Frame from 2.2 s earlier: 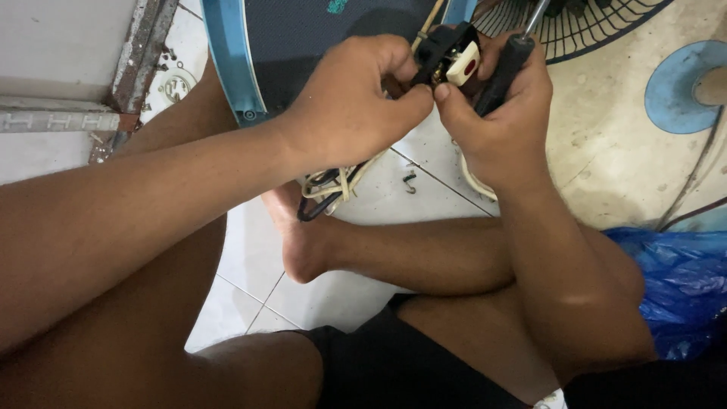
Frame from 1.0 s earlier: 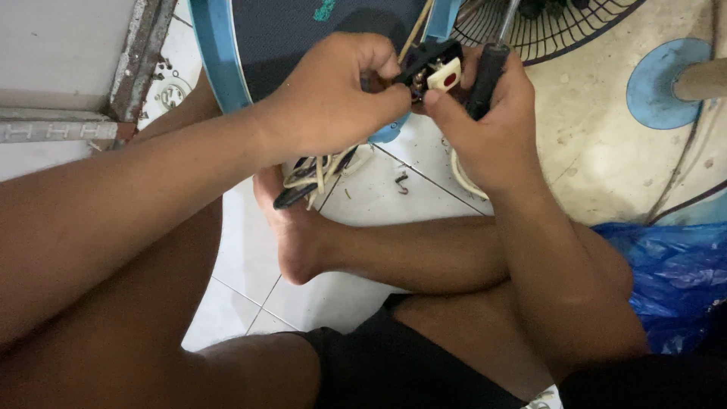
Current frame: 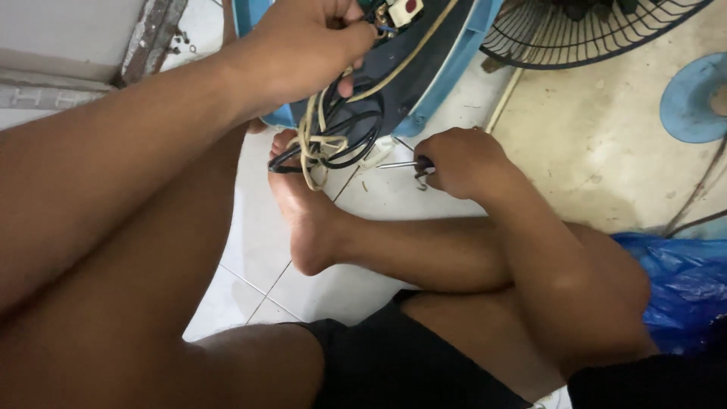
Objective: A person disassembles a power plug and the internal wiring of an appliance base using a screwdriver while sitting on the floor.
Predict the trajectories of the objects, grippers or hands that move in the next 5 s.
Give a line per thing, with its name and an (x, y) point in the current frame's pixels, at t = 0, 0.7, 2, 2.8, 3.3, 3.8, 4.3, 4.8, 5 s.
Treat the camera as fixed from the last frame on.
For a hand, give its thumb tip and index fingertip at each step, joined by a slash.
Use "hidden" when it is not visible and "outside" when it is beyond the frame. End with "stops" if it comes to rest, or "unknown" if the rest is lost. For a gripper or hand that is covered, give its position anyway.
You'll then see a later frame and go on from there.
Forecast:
black and white power plug with bundled cord: (392, 15) (402, 21) (410, 22) (446, 56) (452, 63) (454, 57) (452, 55) (455, 54) (460, 54)
black-handled screwdriver: (418, 165) (413, 168) (461, 126) (528, 66) (491, 88) (485, 92) (488, 72) (482, 89) (490, 91)
small black cord clamp with screw: (419, 176) (418, 179) hidden (486, 78) (464, 87) (454, 84) stops
left hand: (362, 40)/(362, 55) (369, 49)/(369, 65) (380, 46)/(377, 63) (419, 83)/(403, 89) (428, 91)/(415, 101) (430, 91)/(420, 98) (431, 89)/(419, 98) (432, 85)/(424, 94) (434, 95)/(428, 98)
right hand: (437, 181)/(430, 169) (433, 180)/(427, 171) (478, 142)/(474, 121) (479, 97)/(510, 64) (456, 112)/(477, 74) (455, 99)/(477, 81) (454, 94)/(486, 68) (450, 98)/(470, 79) (454, 96)/(475, 82)

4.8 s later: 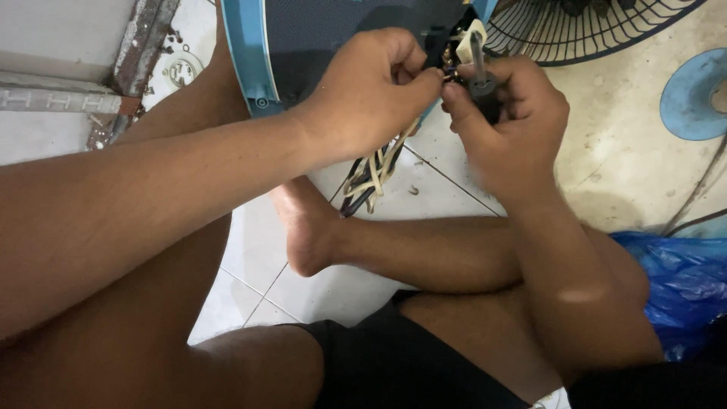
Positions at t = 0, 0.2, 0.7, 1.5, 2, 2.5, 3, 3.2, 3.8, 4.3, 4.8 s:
black and white power plug with bundled cord: (454, 48) (460, 48) (465, 50) (466, 48) (469, 45) (469, 43) (469, 35) stops
black-handled screwdriver: (482, 84) (491, 86) (494, 89) (483, 94) (488, 92) (484, 94) (518, 82) (522, 73) (510, 77) (506, 77) (512, 74)
left hand: (431, 81)/(422, 90) (433, 90)/(426, 94) (435, 92)/(430, 97) (435, 99)/(438, 99) (438, 92)/(439, 99) (457, 84)/(435, 99) (449, 73)/(435, 90) (451, 66)/(436, 90) (449, 64)/(436, 90) (453, 60)/(432, 93) (453, 61)/(441, 93)
right hand: (449, 94)/(470, 74) (453, 92)/(475, 77) (456, 99)/(472, 83) (456, 89)/(475, 89) (458, 91)/(475, 84) (455, 89)/(467, 89) (475, 88)/(472, 67) stops

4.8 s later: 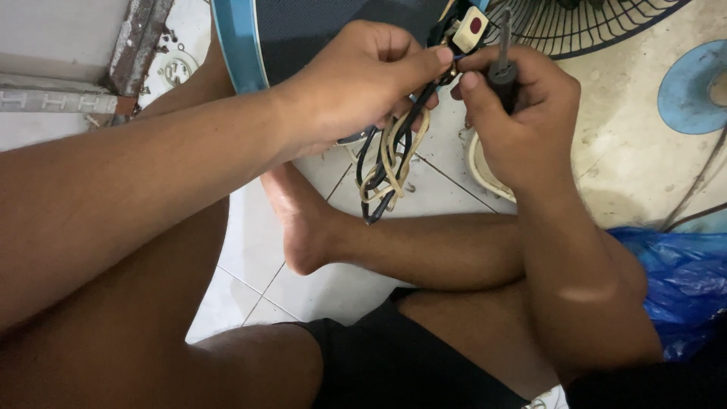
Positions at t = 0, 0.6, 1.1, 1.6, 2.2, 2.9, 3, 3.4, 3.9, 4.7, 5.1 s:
black and white power plug with bundled cord: (459, 34) (463, 37) (462, 47) (462, 51) (463, 61) (468, 78) (468, 79) (466, 80) (468, 76) (468, 60) (466, 56)
black-handled screwdriver: (502, 72) (497, 79) (502, 80) (505, 79) (502, 90) (501, 115) (501, 116) (499, 116) (497, 120) (493, 107) (487, 101)
left hand: (443, 58)/(432, 90) (447, 61)/(433, 92) (449, 76)/(433, 104) (452, 79)/(428, 112) (447, 89)/(421, 117) (444, 111)/(415, 130) (445, 108)/(418, 129) (445, 107)/(427, 131) (450, 106)/(425, 129) (449, 85)/(437, 107) (447, 92)/(433, 105)
right hand: (465, 83)/(468, 65) (458, 88)/(469, 64) (463, 96)/(470, 75) (461, 96)/(473, 79) (462, 109)/(471, 87) (464, 131)/(472, 116) (461, 131)/(470, 117) (459, 135)/(469, 118) (466, 134)/(468, 114) (458, 113)/(475, 104) (455, 106)/(471, 103)

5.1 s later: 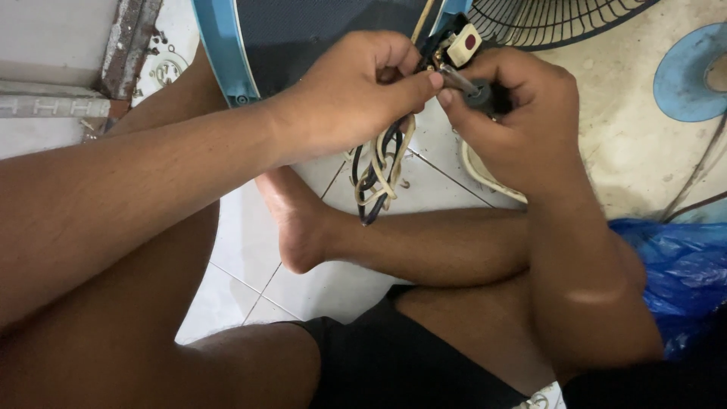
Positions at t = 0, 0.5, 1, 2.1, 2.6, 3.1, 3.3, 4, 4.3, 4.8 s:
black and white power plug with bundled cord: (451, 48) (394, 15) (373, 33) (379, 41) (377, 42) (377, 43) (377, 43) (377, 42) (379, 48) (371, 42)
black-handled screwdriver: (476, 92) (463, 75) (416, 110) (415, 121) (416, 119) (418, 120) (419, 120) (420, 124) (412, 124) (418, 109)
left hand: (433, 85)/(420, 100) (370, 44)/(377, 52) (345, 67)/(339, 66) (358, 73)/(342, 74) (356, 72)/(343, 75) (360, 75)/(342, 78) (358, 73)/(339, 79) (356, 77)/(340, 79) (360, 84)/(341, 82) (352, 78)/(335, 81)
right hand: (444, 100)/(459, 95) (446, 100)/(450, 54) (410, 129)/(403, 81) (411, 139)/(400, 98) (414, 136)/(403, 94) (417, 135)/(404, 93) (417, 137)/(405, 95) (421, 143)/(402, 102) (419, 132)/(397, 102) (424, 115)/(415, 107)

